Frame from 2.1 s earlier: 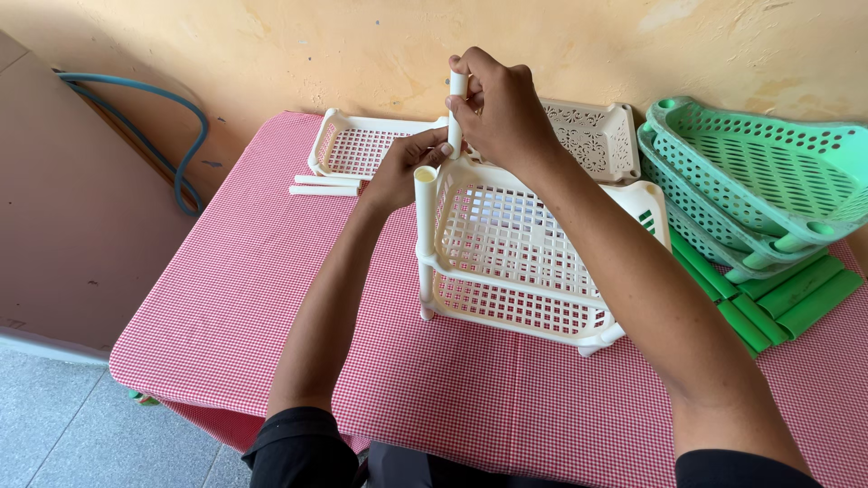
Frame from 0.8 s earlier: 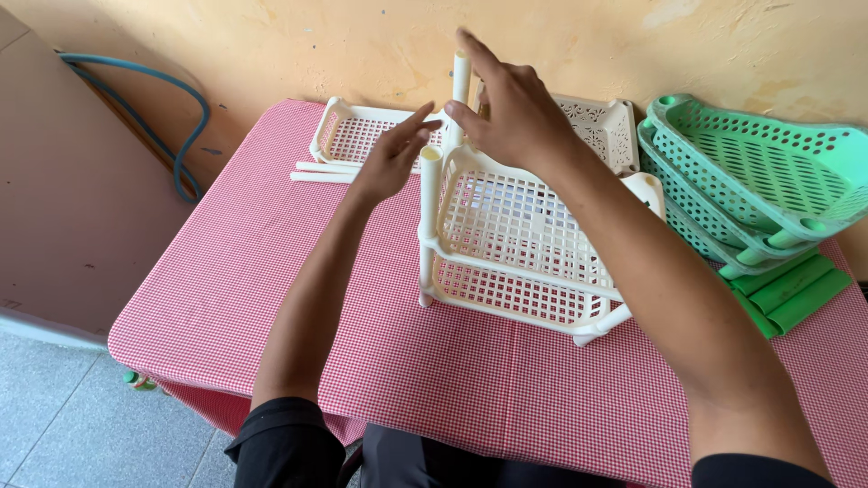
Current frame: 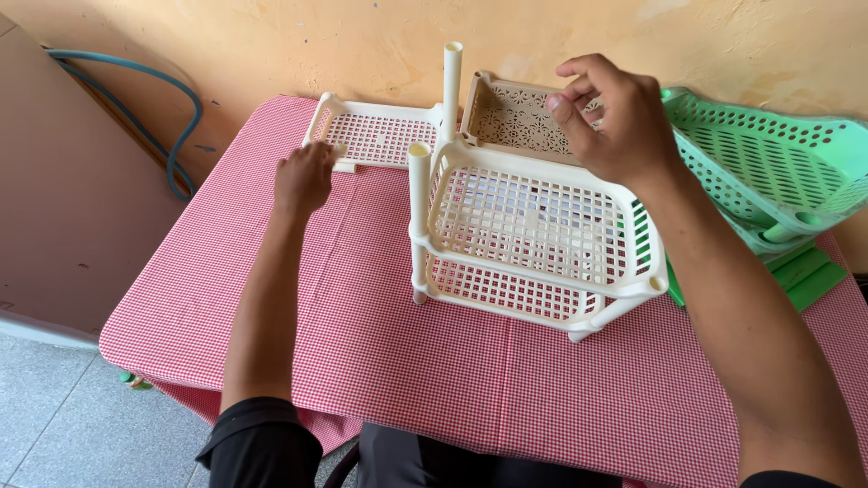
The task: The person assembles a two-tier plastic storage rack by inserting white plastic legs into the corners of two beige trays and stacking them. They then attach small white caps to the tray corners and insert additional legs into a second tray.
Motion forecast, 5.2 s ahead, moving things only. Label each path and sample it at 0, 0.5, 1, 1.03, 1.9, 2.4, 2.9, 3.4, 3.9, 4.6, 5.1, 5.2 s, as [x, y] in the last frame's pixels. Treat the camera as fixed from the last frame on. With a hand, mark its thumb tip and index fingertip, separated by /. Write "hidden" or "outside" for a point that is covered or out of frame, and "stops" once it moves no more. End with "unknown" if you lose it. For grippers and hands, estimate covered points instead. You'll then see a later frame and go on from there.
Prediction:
white plastic tube leg: [320, 157] hidden [765, 185] [766, 183] [753, 250] [752, 257] [746, 261] [746, 264] [746, 268] [733, 269] [721, 269] [721, 269]
left hand: [329, 159]/[325, 160] outside [686, 198]/[701, 141] [686, 199]/[700, 143] [662, 285]/[675, 271] [665, 290]/[674, 275] [665, 298]/[676, 282] [658, 299]/[683, 278] [655, 302]/[676, 281] [656, 306]/[673, 285] [652, 308]/[668, 292] [652, 308]/[668, 292]
right hand: [552, 101]/[562, 73] [596, 108]/[638, 32] [689, 170]/[716, 110] [695, 172]/[725, 110] [726, 221]/[741, 184] [733, 232]/[746, 200] [725, 232]/[742, 204] [727, 232]/[744, 212] [728, 237]/[745, 217] [724, 246]/[742, 228] [713, 247]/[733, 231] [713, 247]/[733, 231]

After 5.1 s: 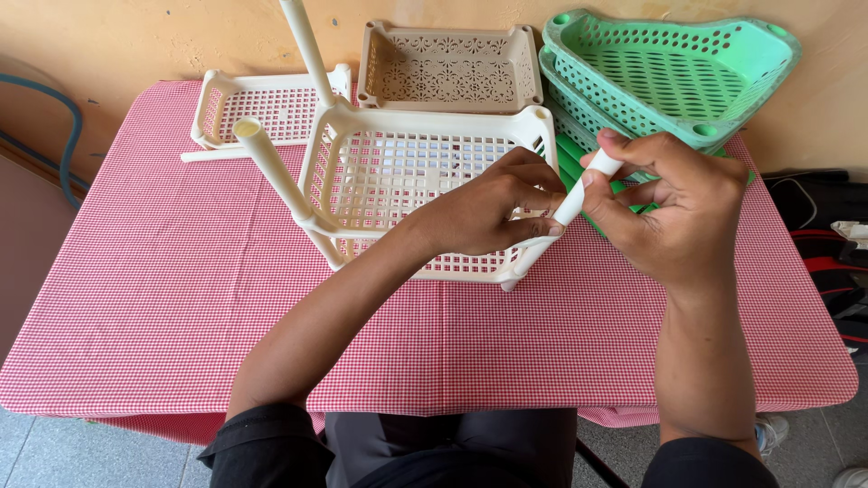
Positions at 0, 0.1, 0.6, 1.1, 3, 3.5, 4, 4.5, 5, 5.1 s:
white plastic tube leg: [218, 155] [218, 155] [218, 155] [218, 155] hidden hidden [581, 51] [577, 43] stops
left hand: [556, 240]/[570, 221] [556, 240]/[570, 221] [554, 241]/[567, 225] [550, 238]/[562, 185] [128, 31]/[132, 39] unknown
right hand: [589, 167]/[603, 147] [589, 167]/[603, 147] [590, 170]/[605, 150] [596, 162]/[609, 135] [749, 131]/[716, 136] unknown

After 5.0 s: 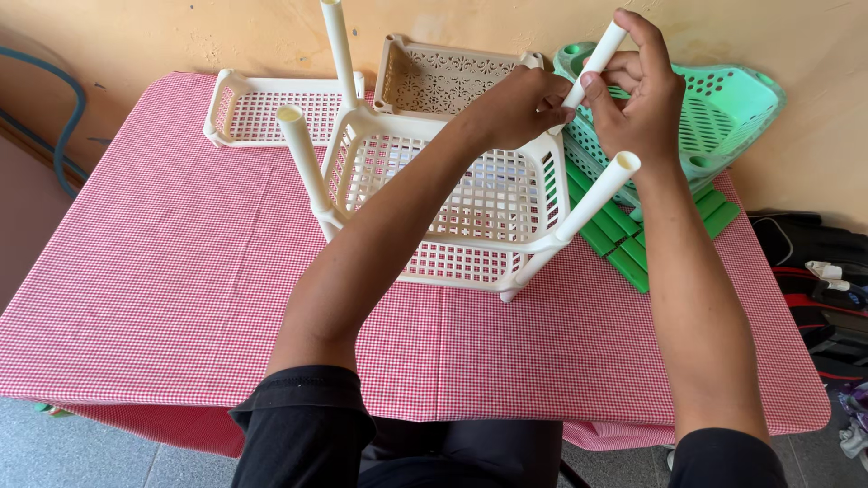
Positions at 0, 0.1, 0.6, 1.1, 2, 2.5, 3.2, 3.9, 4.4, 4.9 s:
white plastic tube leg: [593, 68] [594, 68] [588, 73] [586, 73] [587, 75] [587, 76] [585, 78] [585, 80] [587, 64] [578, 80]
left hand: [572, 118]/[563, 112] [572, 119]/[561, 112] [567, 121]/[566, 115] [563, 123]/[565, 117] [563, 124]/[566, 122] [561, 124]/[566, 121] [559, 127]/[562, 122] [559, 129]/[560, 124] [572, 101]/[575, 86] unknown
right hand: [587, 78]/[620, 23] [585, 77]/[619, 24] [582, 81]/[608, 24] [578, 80]/[604, 25] [580, 83]/[606, 30] [579, 83]/[606, 31] [578, 86]/[603, 36] [577, 88]/[603, 39] [577, 81]/[600, 34] [579, 91]/[621, 31]

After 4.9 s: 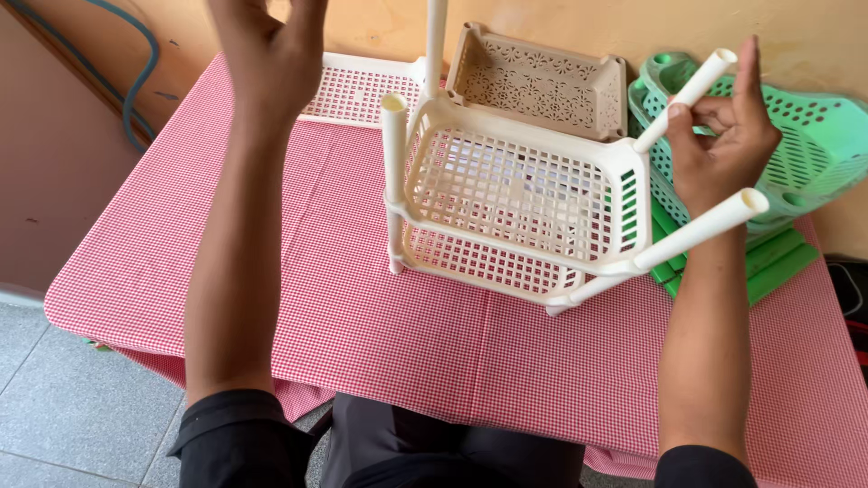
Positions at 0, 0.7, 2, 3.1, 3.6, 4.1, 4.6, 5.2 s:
white plastic tube leg: [698, 230] [698, 230] [698, 230] [698, 230] [698, 230] [698, 230] [690, 234] [679, 238]
white plastic tube leg: [684, 100] [681, 99] [742, 121] hidden hidden hidden hidden hidden
white perforated plastic tray: [350, 92] [353, 96] [728, 38] [640, 96] [620, 112] [626, 117] [622, 108] [634, 88]
right hand: [681, 112]/[745, 53] [669, 106]/[690, 79] [831, 108]/[859, 86] [752, 193]/[775, 172] [732, 217]/[758, 193] [773, 232]/[854, 148] [728, 239]/[817, 184] [712, 244]/[751, 204]

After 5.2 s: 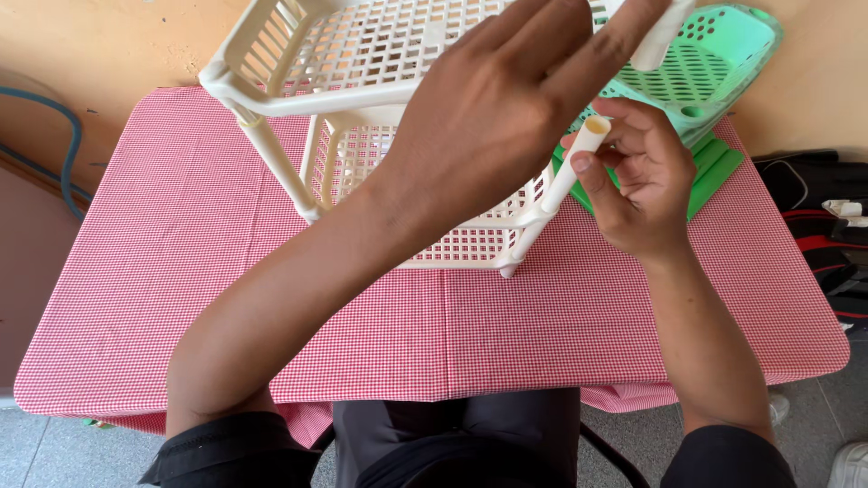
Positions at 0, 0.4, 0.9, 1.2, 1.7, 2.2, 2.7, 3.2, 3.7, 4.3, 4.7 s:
white plastic tube leg: [574, 164] [573, 171] [569, 174] [560, 177] [564, 167] [563, 165] [565, 167] [562, 164] [561, 174] [562, 173] [579, 172]
white perforated plastic tray: [434, 38] [423, 48] [418, 64] [412, 65] [413, 62] [416, 60] [423, 63] [417, 59] [422, 65] [424, 66] [433, 68]
left hand: [544, 101]/[627, 5] [553, 119]/[616, 47] [545, 141]/[607, 93] [545, 140]/[606, 88] [239, 82]/[163, 10] [200, 55]/[247, 11] [220, 58]/[259, 36] [201, 67]/[264, 47] [213, 73]/[274, 91] [220, 68]/[287, 105] [153, 22]/[253, 31]
right hand: [577, 159]/[600, 113] [577, 163]/[587, 124] [575, 161]/[600, 115] [570, 162]/[626, 84] [570, 154]/[626, 77] [572, 150]/[630, 73] [575, 148]/[630, 78] [651, 54]/[608, 35] [629, 62]/[591, 38] [637, 58]/[588, 26] outside

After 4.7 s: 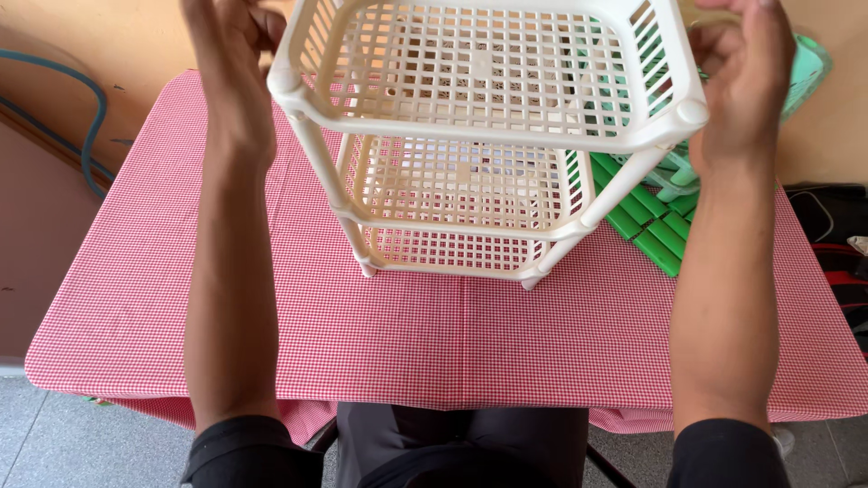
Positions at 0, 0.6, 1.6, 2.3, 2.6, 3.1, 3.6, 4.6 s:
white plastic tube leg: [623, 184] [623, 184] [623, 184] [623, 184] [623, 184] [639, 184] [650, 183] [646, 185]
white perforated plastic tray: [483, 66] [502, 76] [501, 82] [496, 83] [495, 82] [497, 74] [499, 80] [494, 83]
left hand: outside/[303, 13] outside outside outside outside [201, 60]/[303, 24] [296, 51]/[337, 146] [306, 73]/[329, 142]
right hand: outside/[705, 6] outside outside/[610, 13] outside/[598, 18] outside/[607, 13] [782, 70]/[636, 100] [765, 82]/[654, 187] [712, 96]/[606, 138]

